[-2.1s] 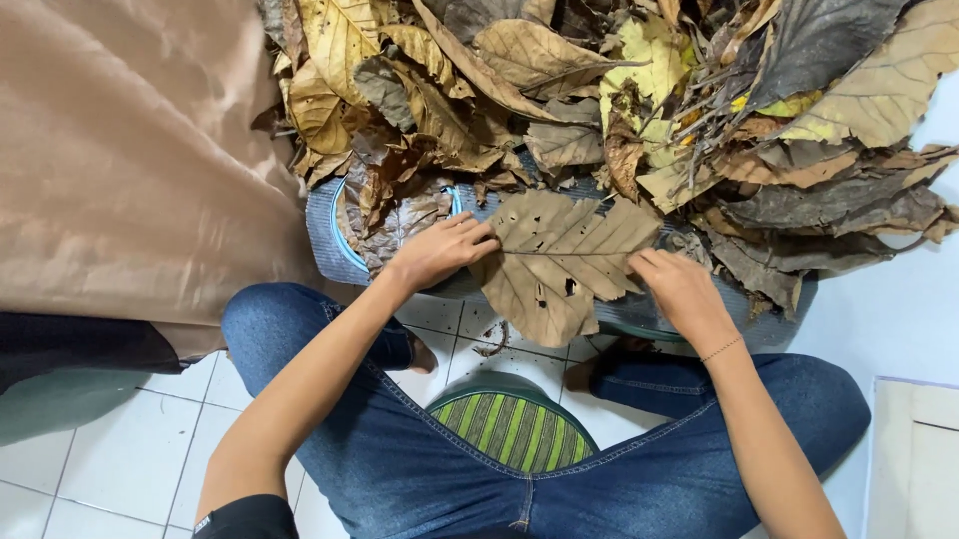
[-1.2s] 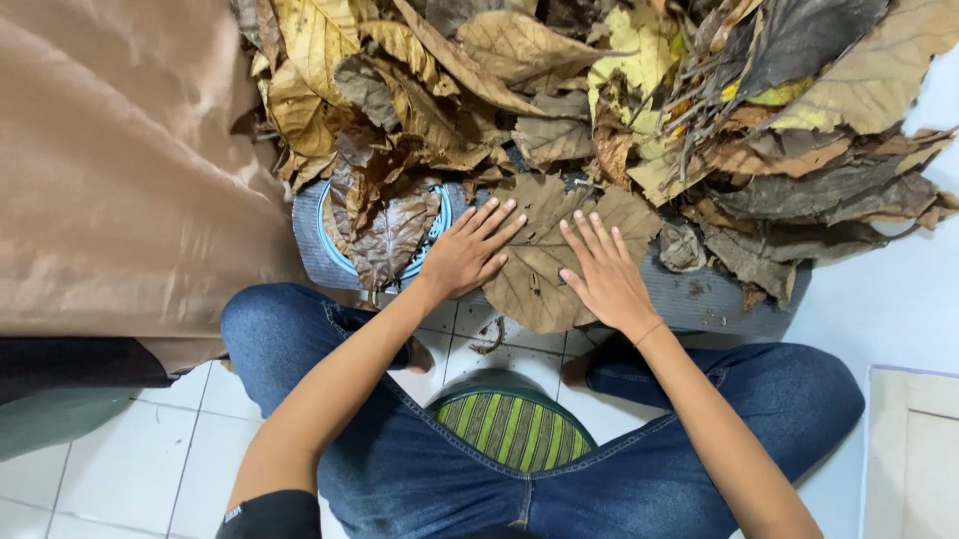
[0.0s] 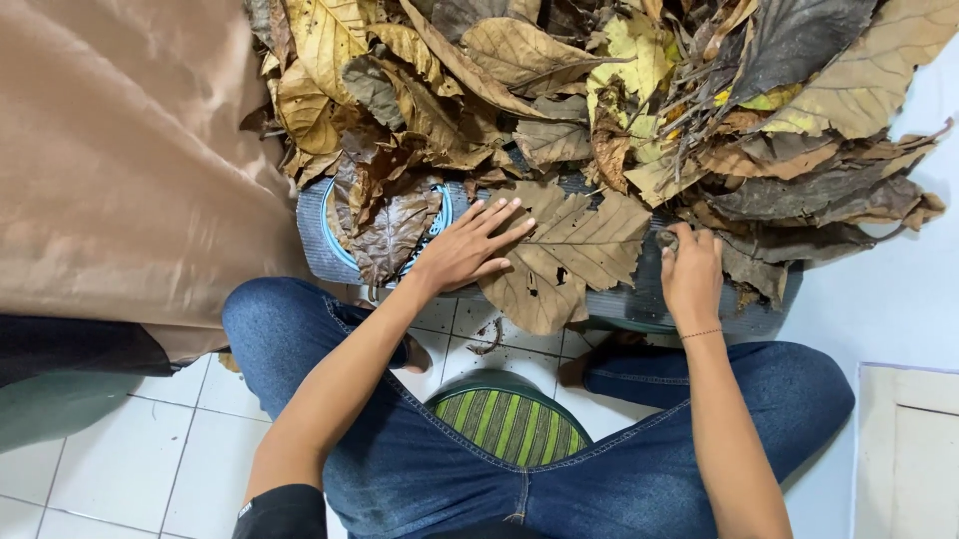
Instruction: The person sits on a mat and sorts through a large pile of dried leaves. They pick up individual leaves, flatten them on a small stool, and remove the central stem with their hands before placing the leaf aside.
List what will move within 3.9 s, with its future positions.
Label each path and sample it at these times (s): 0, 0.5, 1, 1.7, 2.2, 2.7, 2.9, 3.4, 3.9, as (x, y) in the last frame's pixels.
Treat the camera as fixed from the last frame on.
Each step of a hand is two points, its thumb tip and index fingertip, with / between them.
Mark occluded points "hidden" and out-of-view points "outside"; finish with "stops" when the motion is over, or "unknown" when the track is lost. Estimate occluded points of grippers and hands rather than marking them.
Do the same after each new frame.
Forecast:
small crumpled gray-brown leaf wad: (670, 241) (572, 249) hidden hidden hidden hidden hidden hidden hidden
left hand: (513, 264)/(533, 225) (556, 296)/(559, 212) (545, 259)/(559, 206) (589, 247)/(592, 220) (551, 243)/(575, 211) (544, 221)/(570, 192) (551, 238)/(575, 202) (536, 216)/(549, 178) (525, 221)/(548, 188)
right hand: (670, 250)/(674, 233) (579, 258)/(573, 240) (543, 261)/(529, 244) (586, 261)/(604, 219) (569, 273)/(603, 216) stops

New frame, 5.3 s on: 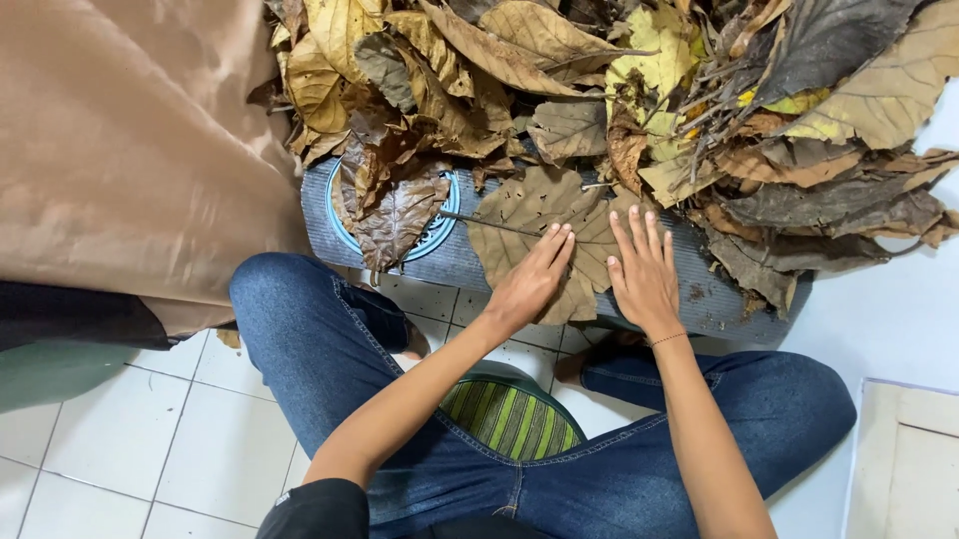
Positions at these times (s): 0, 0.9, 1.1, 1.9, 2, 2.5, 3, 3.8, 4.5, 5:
left hand: (550, 271)/(573, 236) (502, 255)/(529, 212) (505, 243)/(530, 200) (502, 247)/(517, 192) (566, 208)/(551, 187) (519, 254)/(530, 208) (575, 271)/(602, 233) (532, 241)/(540, 197) (525, 222)/(528, 175) (511, 203)/(513, 164)
right hand: (610, 254)/(611, 214) (592, 262)/(613, 212) (592, 260)/(615, 211) (614, 251)/(631, 210) stops

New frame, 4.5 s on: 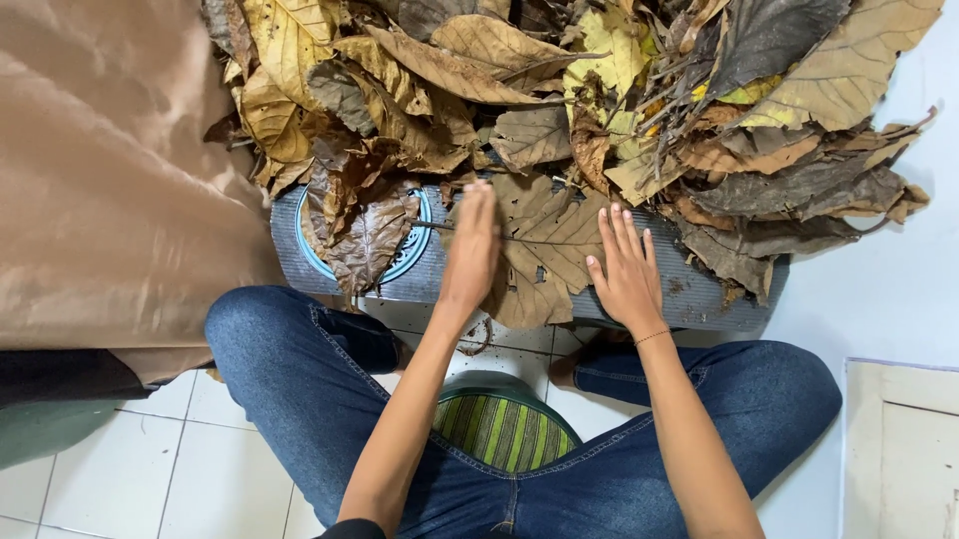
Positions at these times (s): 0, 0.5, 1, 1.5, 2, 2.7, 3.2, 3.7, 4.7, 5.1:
left hand: (494, 235)/(491, 188) (479, 216)/(476, 178) (505, 228)/(503, 183) (543, 228)/(543, 190) (490, 205)/(484, 172) (507, 182)/(502, 159) (491, 208)/(488, 175) (521, 242)/(518, 205) (484, 264)/(491, 214) (558, 294)/(567, 253)

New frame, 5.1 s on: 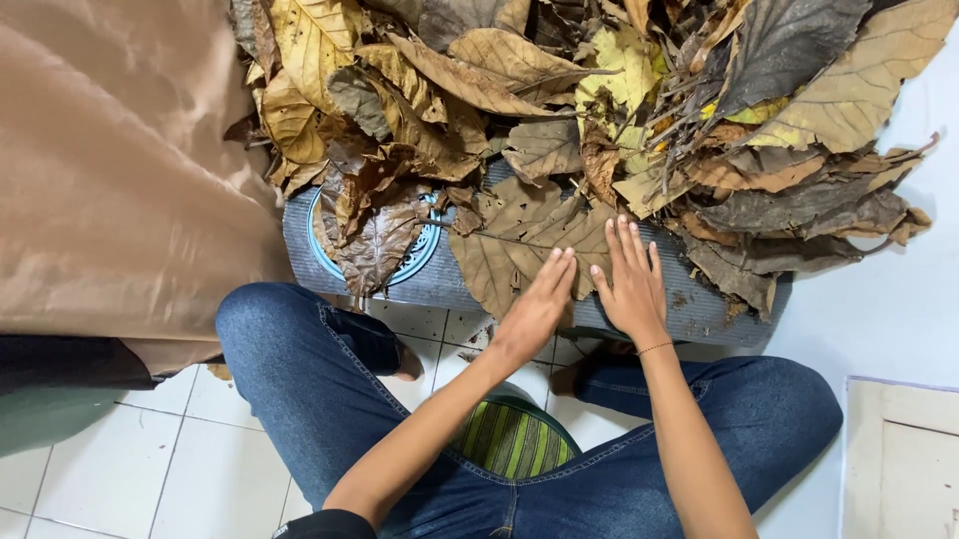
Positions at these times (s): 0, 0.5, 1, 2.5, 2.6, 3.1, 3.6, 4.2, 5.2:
left hand: (563, 302)/(574, 263) (499, 239)/(495, 204) (515, 229)/(514, 196) (537, 227)/(523, 199) (526, 223)/(511, 194) (603, 246)/(605, 213) (585, 243)/(583, 200) (531, 264)/(546, 214) (497, 259)/(489, 223)

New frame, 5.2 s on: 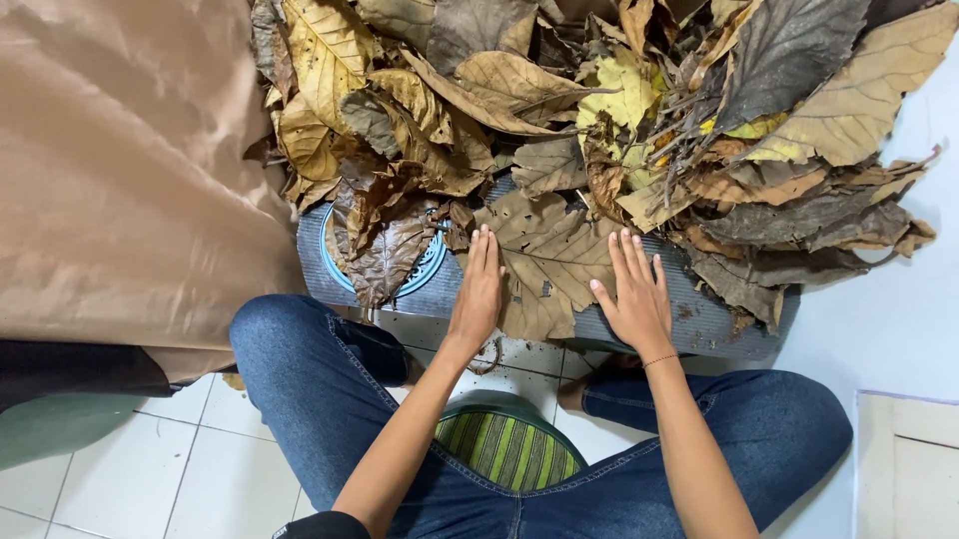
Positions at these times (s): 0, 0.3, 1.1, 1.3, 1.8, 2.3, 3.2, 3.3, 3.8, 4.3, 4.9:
left hand: (501, 271)/(494, 236) (548, 303)/(561, 267) (523, 276)/(525, 238) (523, 275)/(520, 236) (505, 257)/(497, 218) (485, 244)/(477, 206) (517, 233)/(515, 193) (503, 238)/(509, 191) (530, 256)/(530, 204) (498, 265)/(520, 214) (478, 274)/(454, 240)

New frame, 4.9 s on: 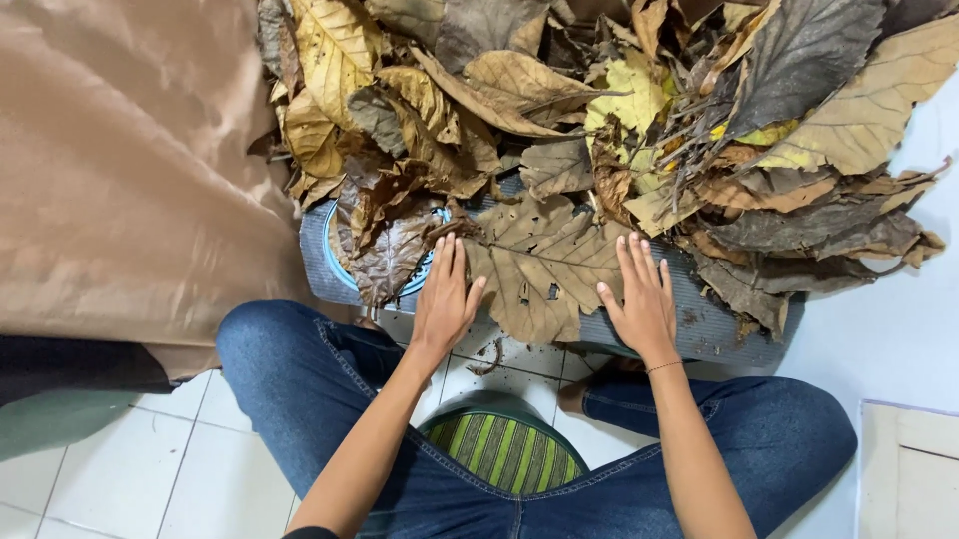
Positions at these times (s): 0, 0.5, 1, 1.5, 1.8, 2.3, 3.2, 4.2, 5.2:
large brown dried leaf with holes: (550, 264) (555, 268) (558, 270) (566, 279) (580, 281) (597, 284) (455, 215) (371, 190) (367, 204)
small crumpled gray-brown leaf wad: hidden hidden hidden (470, 240) hidden hidden hidden (458, 258) (458, 258)
left hand: (483, 276)/(460, 241) (477, 263)/(469, 232) (475, 253)/(470, 234) (482, 250)/(472, 247) (499, 251)/(487, 250) (513, 247)/(500, 246) (384, 296)/(394, 307) (413, 250)/(367, 212) (409, 237)/(378, 202)
right hand: (598, 282)/(618, 238) (607, 290)/(627, 248) (624, 276)/(642, 254) (651, 276)/(667, 275) (680, 270)/(690, 271) (714, 274)/(719, 274) (502, 119)/(505, 111) (358, 110)/(360, 81) (365, 196)/(337, 152)

